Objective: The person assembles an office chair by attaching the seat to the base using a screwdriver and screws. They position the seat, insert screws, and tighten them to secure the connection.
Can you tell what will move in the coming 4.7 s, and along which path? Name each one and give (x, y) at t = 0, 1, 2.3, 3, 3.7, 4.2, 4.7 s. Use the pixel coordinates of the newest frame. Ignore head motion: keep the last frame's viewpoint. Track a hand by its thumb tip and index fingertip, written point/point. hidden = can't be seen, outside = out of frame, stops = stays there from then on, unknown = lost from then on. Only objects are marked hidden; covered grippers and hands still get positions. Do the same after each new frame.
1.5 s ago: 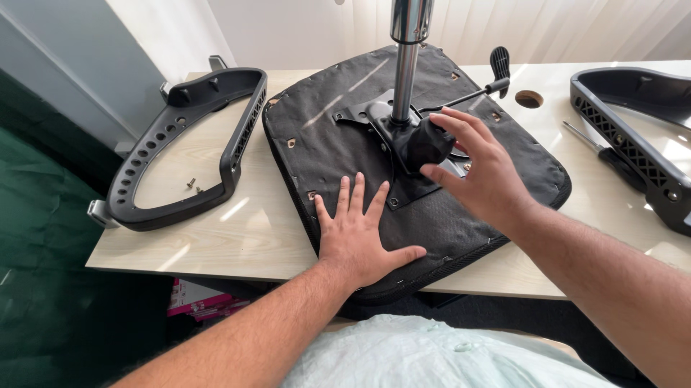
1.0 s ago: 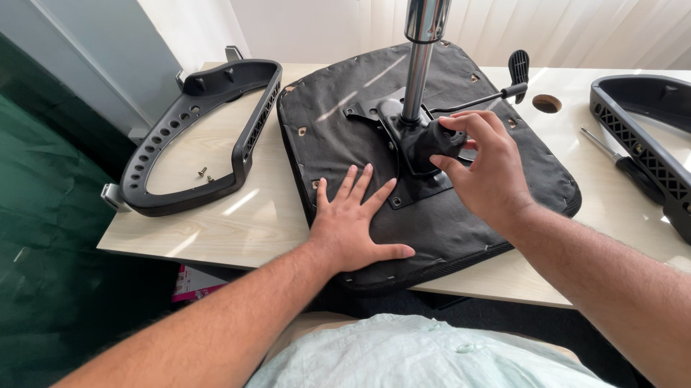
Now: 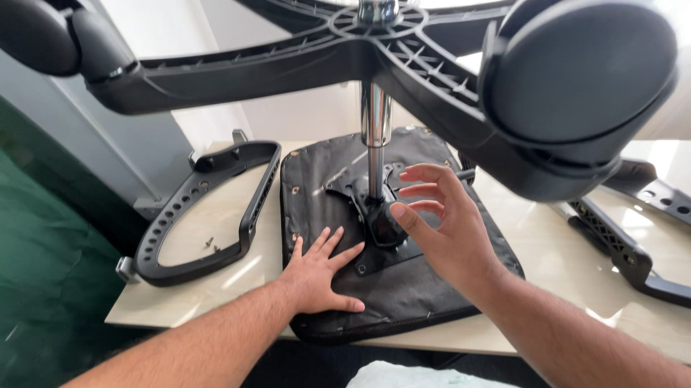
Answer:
black five-leg wheeled chair base: (378, 27) (377, 27) (374, 62) (374, 62) hidden hidden hidden
left hand: (361, 313)/(361, 245) (363, 313)/(361, 247) (358, 263)/(355, 239) (354, 258)/(357, 237) (348, 251)/(355, 231) (345, 248)/(354, 230) (346, 249)/(346, 226)
right hand: (393, 208)/(405, 173) (462, 126)/(469, 120) (425, 243)/(429, 238) (426, 245)/(427, 246) (422, 249)/(425, 252) (422, 253)/(422, 256) (435, 253)/(431, 250)

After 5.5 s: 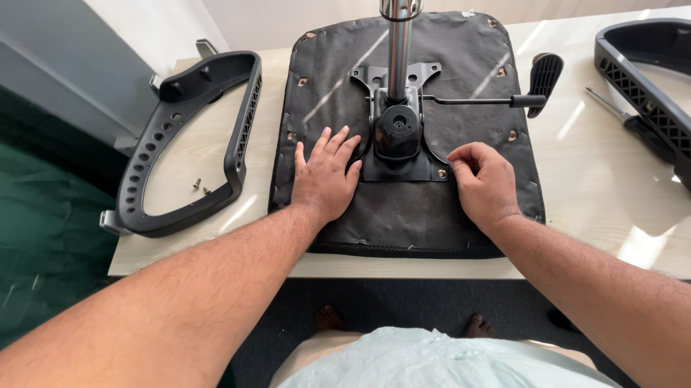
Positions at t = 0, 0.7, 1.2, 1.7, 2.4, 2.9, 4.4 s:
black plastic loop armrest: (654, 92) (654, 92) (654, 92) outside (681, 136) (655, 132) (666, 129)
black-handled screwdriver: (633, 124) (633, 124) (633, 124) (633, 124) (633, 124) (633, 124) (488, 175)
right hand: (455, 160)/(451, 160) (449, 177)/(448, 166) (544, 150)/(545, 137) (633, 163)/(661, 127) (597, 170)/(589, 160) (612, 150)/(620, 137) (495, 196)/(506, 182)

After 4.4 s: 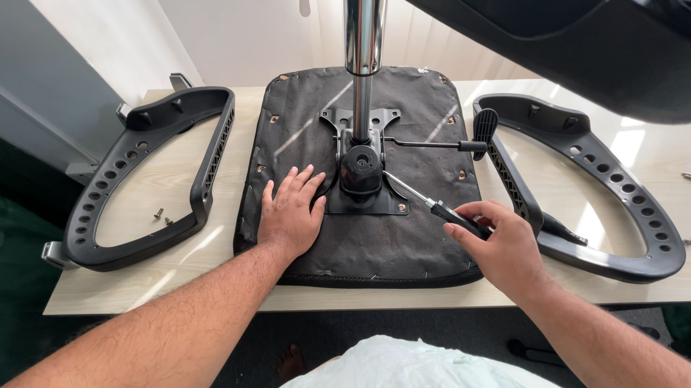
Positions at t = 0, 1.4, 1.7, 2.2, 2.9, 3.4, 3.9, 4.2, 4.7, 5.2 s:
black-handled screwdriver: (441, 210) (437, 182) (433, 179) (408, 168) (400, 165) (402, 162) (402, 163) (393, 165) (381, 166) (386, 163)
left hand: (323, 200)/(318, 176) (324, 200)/(320, 176) (324, 200)/(320, 175) (324, 201)/(319, 175) (323, 201)/(319, 176) (323, 201)/(320, 176) (323, 202)/(320, 177) (324, 201)/(320, 177) (323, 201)/(319, 176) (345, 176)/(343, 180)
right hand: (447, 229)/(457, 216) (451, 171)/(464, 152) (444, 168)/(455, 145) (407, 149)/(408, 125) (411, 157)/(401, 136) (422, 151)/(404, 132) (419, 143)/(421, 119) (412, 142)/(418, 125) (405, 139)/(409, 123) (412, 132)/(419, 120)

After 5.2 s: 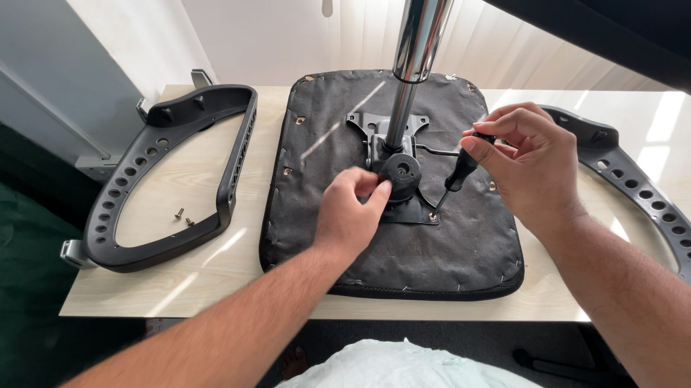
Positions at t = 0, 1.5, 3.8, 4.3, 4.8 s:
left hand: (385, 181)/(379, 185) outside unknown
right hand: (464, 141)/(473, 129) (450, 156)/(457, 142) (472, 140)/(470, 121) (467, 141)/(472, 125) (458, 148)/(468, 138)

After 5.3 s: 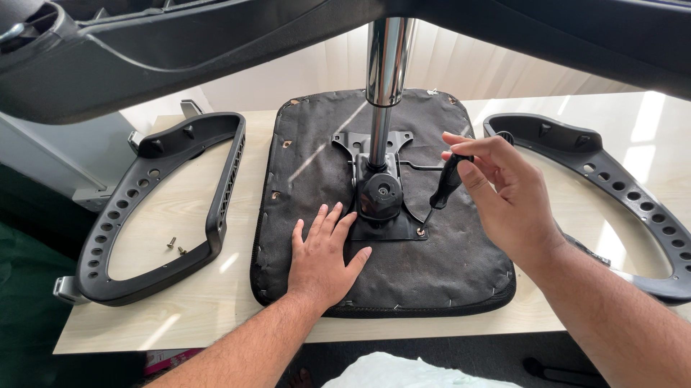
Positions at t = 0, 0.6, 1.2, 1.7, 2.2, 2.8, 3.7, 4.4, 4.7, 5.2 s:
right hand: (455, 168)/(453, 154) (456, 171)/(462, 150) (436, 172)/(441, 160) (443, 168)/(450, 158) (443, 178)/(448, 161) (449, 175)/(457, 153) (439, 171)/(450, 152) (446, 162)/(451, 148) (444, 171)/(447, 155) (442, 176)/(443, 159)

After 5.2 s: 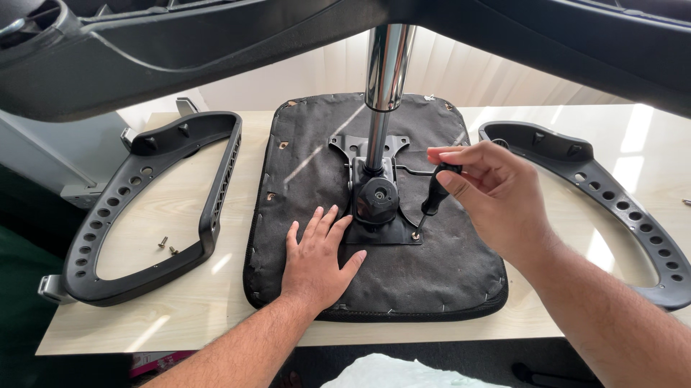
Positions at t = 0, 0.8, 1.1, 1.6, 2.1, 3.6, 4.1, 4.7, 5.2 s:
right hand: (440, 178)/(440, 161) (453, 172)/(450, 152) (447, 174)/(455, 157) (455, 173)/(452, 151) (454, 174)/(446, 149) (455, 168)/(460, 153) (447, 169)/(440, 149) (444, 171)/(447, 159) (463, 161)/(454, 152)

